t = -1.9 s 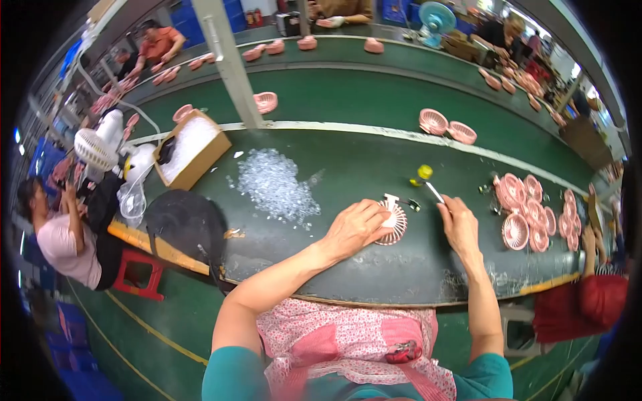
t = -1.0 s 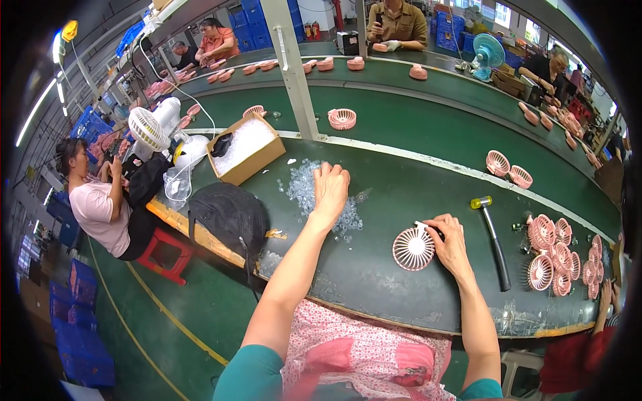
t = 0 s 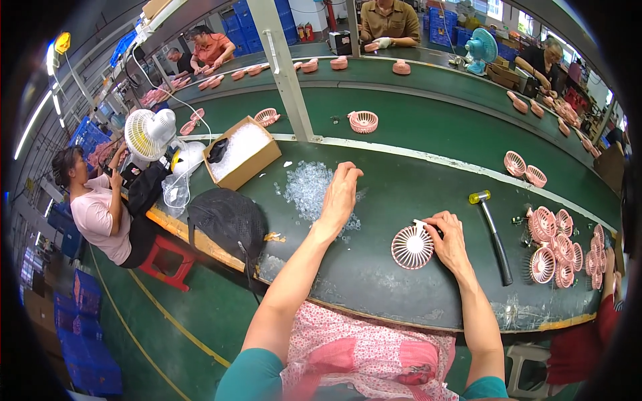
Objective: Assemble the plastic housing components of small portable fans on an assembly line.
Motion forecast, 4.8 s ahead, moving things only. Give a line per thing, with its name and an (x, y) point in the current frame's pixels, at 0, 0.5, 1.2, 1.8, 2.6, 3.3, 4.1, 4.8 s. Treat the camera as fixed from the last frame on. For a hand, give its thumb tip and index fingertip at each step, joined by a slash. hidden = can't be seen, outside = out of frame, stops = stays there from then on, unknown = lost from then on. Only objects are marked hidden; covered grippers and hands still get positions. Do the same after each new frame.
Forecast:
pink fan housing: (411, 247) (395, 247) (390, 247) (392, 254) (415, 237) (535, 172) stops
pink fan housing: (363, 121) (363, 121) (363, 121) (363, 121) (363, 121) (452, 137) (424, 222) (404, 206)
left hand: (355, 182)/(359, 173) (392, 207)/(398, 202) (400, 216)/(407, 210) (407, 224)/(410, 218) (410, 214)/(412, 207) (416, 214)/(416, 208) (423, 246)/(434, 241) (411, 228)/(415, 223)
right hand: (427, 228)/(426, 222) (422, 224)/(422, 217) (422, 224)/(423, 218) (423, 229)/(423, 223) (435, 214)/(435, 210) (450, 153)/(458, 140) (449, 218)/(439, 217) (421, 233)/(419, 229)

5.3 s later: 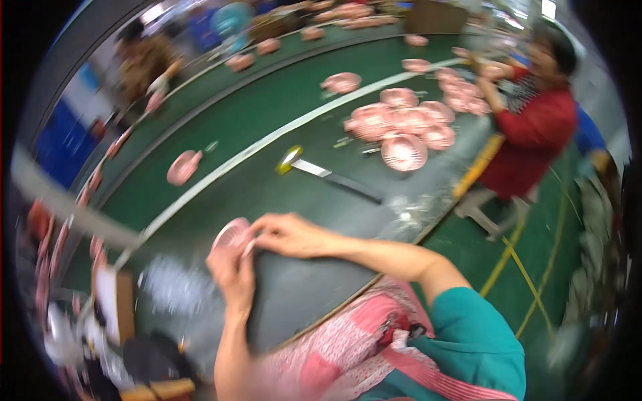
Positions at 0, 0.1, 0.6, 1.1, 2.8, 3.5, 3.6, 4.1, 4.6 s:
yellow-headed mallet: (330, 176) (330, 176) (330, 176) (307, 171) (310, 188) stops
pink fan housing: (233, 239) (235, 242) (259, 256) (257, 246) (266, 251) (267, 262) (266, 263) (266, 258) (279, 259)
left hand: (249, 249)/(244, 246) (239, 254)/(235, 252) (233, 249)/(229, 240) (279, 258)/(264, 237) (190, 250)/(190, 249) (251, 229)/(253, 221) (250, 230)/(252, 221) (248, 230)/(251, 222) (256, 234)/(259, 230)
right hand: (258, 241)/(253, 233) (249, 248)/(241, 245) (245, 234)/(249, 232) (308, 184)/(304, 165) (271, 216)/(266, 214) (267, 222)/(263, 220) (266, 224)/(262, 222) (266, 220)/(264, 219) (269, 223)/(268, 226)

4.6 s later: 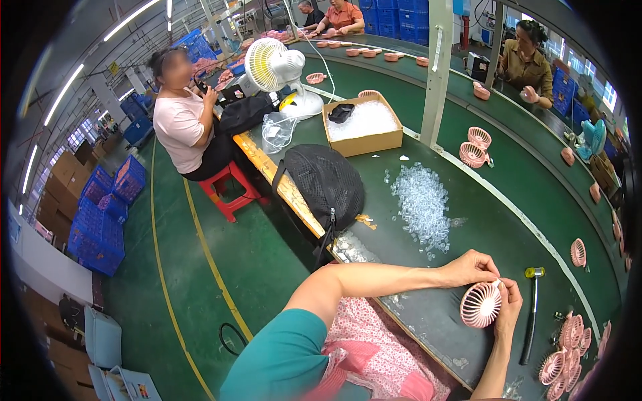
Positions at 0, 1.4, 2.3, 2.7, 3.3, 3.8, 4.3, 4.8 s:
pink fan housing: (480, 305) (476, 296) (554, 249) (568, 250) stops
pink fan housing: (472, 154) (472, 154) (472, 154) (537, 203) (498, 228) (504, 263) (500, 265) (502, 254)
left hand: (496, 278)/(496, 278) (494, 269)/(492, 271) (491, 256)/(492, 258) (496, 265)/(478, 283) (494, 279)/(506, 252) (481, 271)/(476, 264) (477, 287)/(486, 283) (482, 276)/(488, 271)
right hand: (501, 284)/(497, 282) (503, 281)/(503, 283) (563, 260)/(564, 258) (525, 220)/(540, 206) (508, 254)/(512, 247) (504, 275)/(512, 265) (497, 284)/(495, 279) (485, 285)/(486, 283)

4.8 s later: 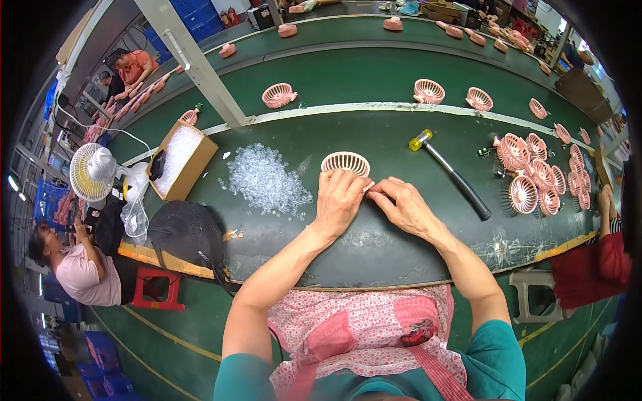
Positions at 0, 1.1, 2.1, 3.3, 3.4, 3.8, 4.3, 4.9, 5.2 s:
pink fan housing: (345, 168) (374, 200) (383, 194) (380, 203) (377, 203) (379, 203) (371, 207) (374, 206) (397, 219)
left hand: (365, 190)/(366, 183) (388, 198)/(379, 174) (382, 216)/(380, 194) (294, 163)/(293, 162) (291, 163)/(290, 162) (315, 155)/(311, 151) (346, 174)/(353, 165) (360, 179)/(367, 170) (373, 191)/(375, 190)
right hand: (373, 196)/(375, 193) (407, 161)/(408, 162) (428, 172)/(429, 159) (402, 172)/(398, 167) (400, 172)/(398, 168) (401, 174)/(399, 170) (381, 182)/(380, 174) (384, 181)/(383, 173) (388, 193)/(382, 193)

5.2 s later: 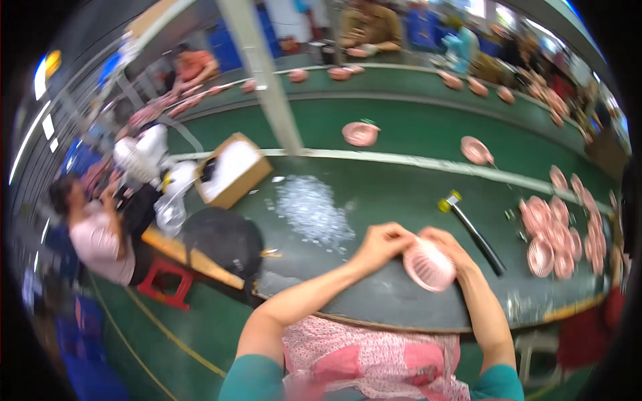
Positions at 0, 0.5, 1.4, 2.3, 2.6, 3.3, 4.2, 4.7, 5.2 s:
pink fan housing: (429, 265) (442, 267) (432, 262) (432, 259) (402, 251) (409, 254) (580, 186) stops
pink fan housing: (360, 133) (360, 133) (360, 133) (360, 133) (360, 133) (360, 133) (471, 148) (468, 151) (419, 235)
left hand: (410, 239)/(412, 238) (427, 238)/(424, 243) (420, 231)/(424, 233) (422, 230)/(425, 229) (397, 225)/(400, 227) (397, 224)/(400, 226) (409, 230)/(399, 252) (411, 224)/(413, 220) (420, 246)/(428, 235)
right hand: (423, 242)/(417, 242) (434, 239)/(434, 241) (431, 231)/(430, 239) (435, 233)/(431, 236) (411, 231)/(410, 225) (409, 232)/(407, 229) (467, 156)/(477, 145) (478, 162)/(478, 160) (439, 220)/(431, 213)

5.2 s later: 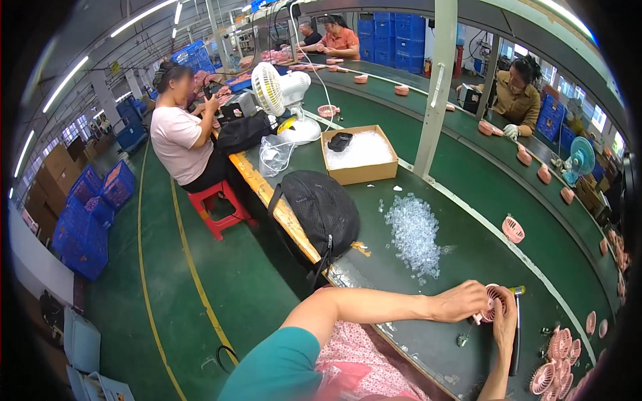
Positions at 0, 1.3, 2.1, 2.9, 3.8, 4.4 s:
pink fan housing: (492, 303) (515, 282) (518, 318) (512, 307) (504, 302) (495, 304)
left hand: (476, 312)/(488, 308) (471, 293)/(476, 289) (475, 301)/(479, 296) (464, 317)/(481, 303) (439, 239)/(441, 237) (442, 246)/(444, 243)
right hand: (499, 300)/(497, 291) (482, 303)/(483, 298) (485, 307)/(483, 304) (516, 329)/(523, 318) (491, 302)/(493, 298) (491, 302)/(493, 299)

